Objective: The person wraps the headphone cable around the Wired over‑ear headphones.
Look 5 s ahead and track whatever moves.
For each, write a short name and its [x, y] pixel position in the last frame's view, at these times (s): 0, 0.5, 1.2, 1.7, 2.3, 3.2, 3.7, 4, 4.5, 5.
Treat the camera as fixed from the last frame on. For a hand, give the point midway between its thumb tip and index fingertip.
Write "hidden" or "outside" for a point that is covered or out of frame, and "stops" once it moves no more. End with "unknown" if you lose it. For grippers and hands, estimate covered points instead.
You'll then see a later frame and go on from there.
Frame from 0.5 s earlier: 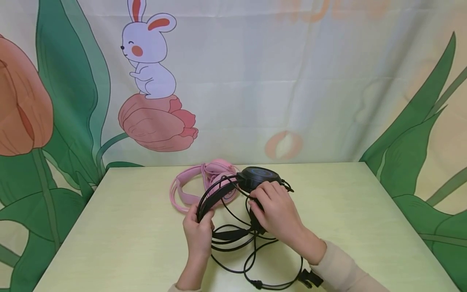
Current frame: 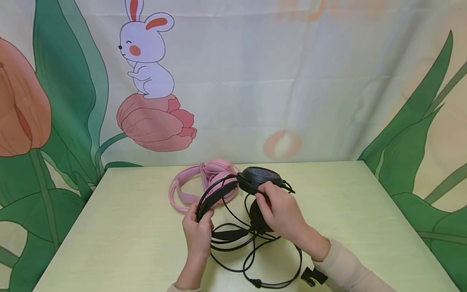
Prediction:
black wired over-ear headphones: [244, 204] [243, 207] [241, 208] [235, 207] [221, 198] [214, 186] [214, 186] [217, 185] [221, 185] [229, 185]
left hand: [210, 202] [209, 203] [205, 201] [199, 200] [183, 197] [174, 191] [176, 189] [179, 185] [186, 183] [195, 177]
right hand: [250, 189] [260, 178] [267, 168] [276, 171] [281, 185] [286, 204] [276, 200] [263, 198] [245, 194] [238, 181]

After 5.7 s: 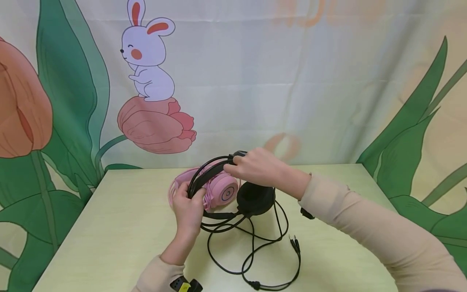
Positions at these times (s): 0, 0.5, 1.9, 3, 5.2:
black wired over-ear headphones: [235, 189] [234, 190] [233, 199] [236, 198] [235, 160]
left hand: [201, 184] [201, 183] [198, 183] [198, 176] [192, 159]
right hand: [232, 165] [235, 161] [246, 164] [250, 149] [234, 184]

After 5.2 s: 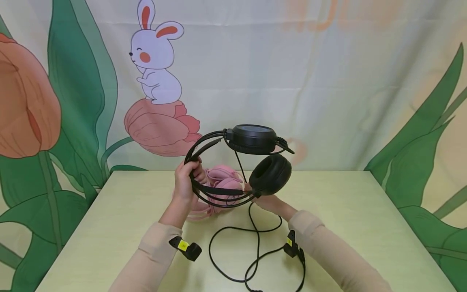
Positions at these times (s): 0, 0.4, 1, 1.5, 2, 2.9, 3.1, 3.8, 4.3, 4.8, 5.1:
black wired over-ear headphones: [241, 165] [237, 165] [229, 164] [227, 169] [229, 172] [229, 176] [229, 175] [227, 175] [228, 181] [230, 190] [230, 188]
left hand: [198, 162] [196, 163] [189, 164] [189, 166] [192, 167] [195, 168] [194, 166] [194, 158] [198, 160] [205, 165] [204, 164]
right hand: [239, 188] [240, 195] [241, 202] [241, 205] [241, 200] [245, 187] [248, 184] [259, 179] [259, 165] [262, 145] [263, 137]

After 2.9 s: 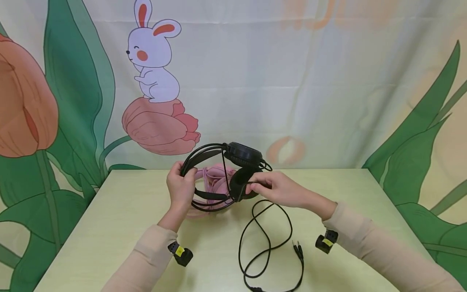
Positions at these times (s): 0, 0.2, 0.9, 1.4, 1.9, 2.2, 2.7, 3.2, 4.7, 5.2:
black wired over-ear headphones: [228, 174] [227, 174] [225, 173] [226, 180] [228, 188] [228, 186] [231, 193] [233, 196] [244, 192] [244, 178]
left hand: [193, 166] [193, 165] [192, 157] [196, 159] [203, 164] [203, 163] [207, 164] [208, 166] [203, 162] [202, 155]
right hand: [243, 185] [246, 182] [257, 177] [257, 163] [260, 144] [261, 135] [264, 133] [264, 138] [253, 160] unknown

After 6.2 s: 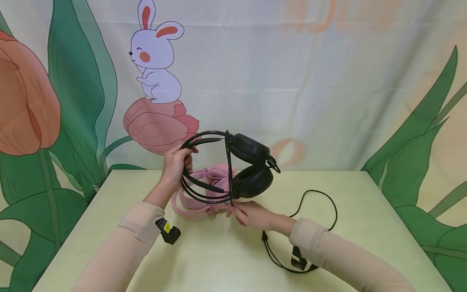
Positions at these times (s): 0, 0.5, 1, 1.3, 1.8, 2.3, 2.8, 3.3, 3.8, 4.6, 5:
black wired over-ear headphones: [230, 166] [228, 167] [224, 168] [224, 171] [225, 173] [226, 181] [226, 187] [227, 188] [229, 186] [237, 192] [240, 194]
left hand: [194, 150] [194, 151] [191, 153] [192, 157] [193, 158] [195, 162] [197, 168] [198, 168] [201, 166] [208, 169] [212, 170]
right hand: [225, 205] [225, 207] [225, 203] [226, 202] [233, 192] [240, 184] [246, 167] [254, 150] [264, 140] [259, 140] [260, 139]

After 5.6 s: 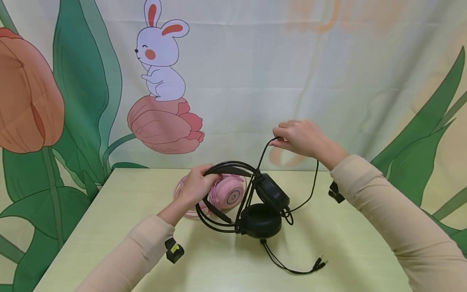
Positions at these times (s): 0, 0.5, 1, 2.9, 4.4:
black wired over-ear headphones: [245, 200] [248, 202] [250, 200] [247, 164] [224, 161]
left hand: [216, 173] [216, 174] [216, 172] [209, 149] [190, 152]
right hand: [268, 143] [266, 148] [263, 152] [242, 201] [248, 201]

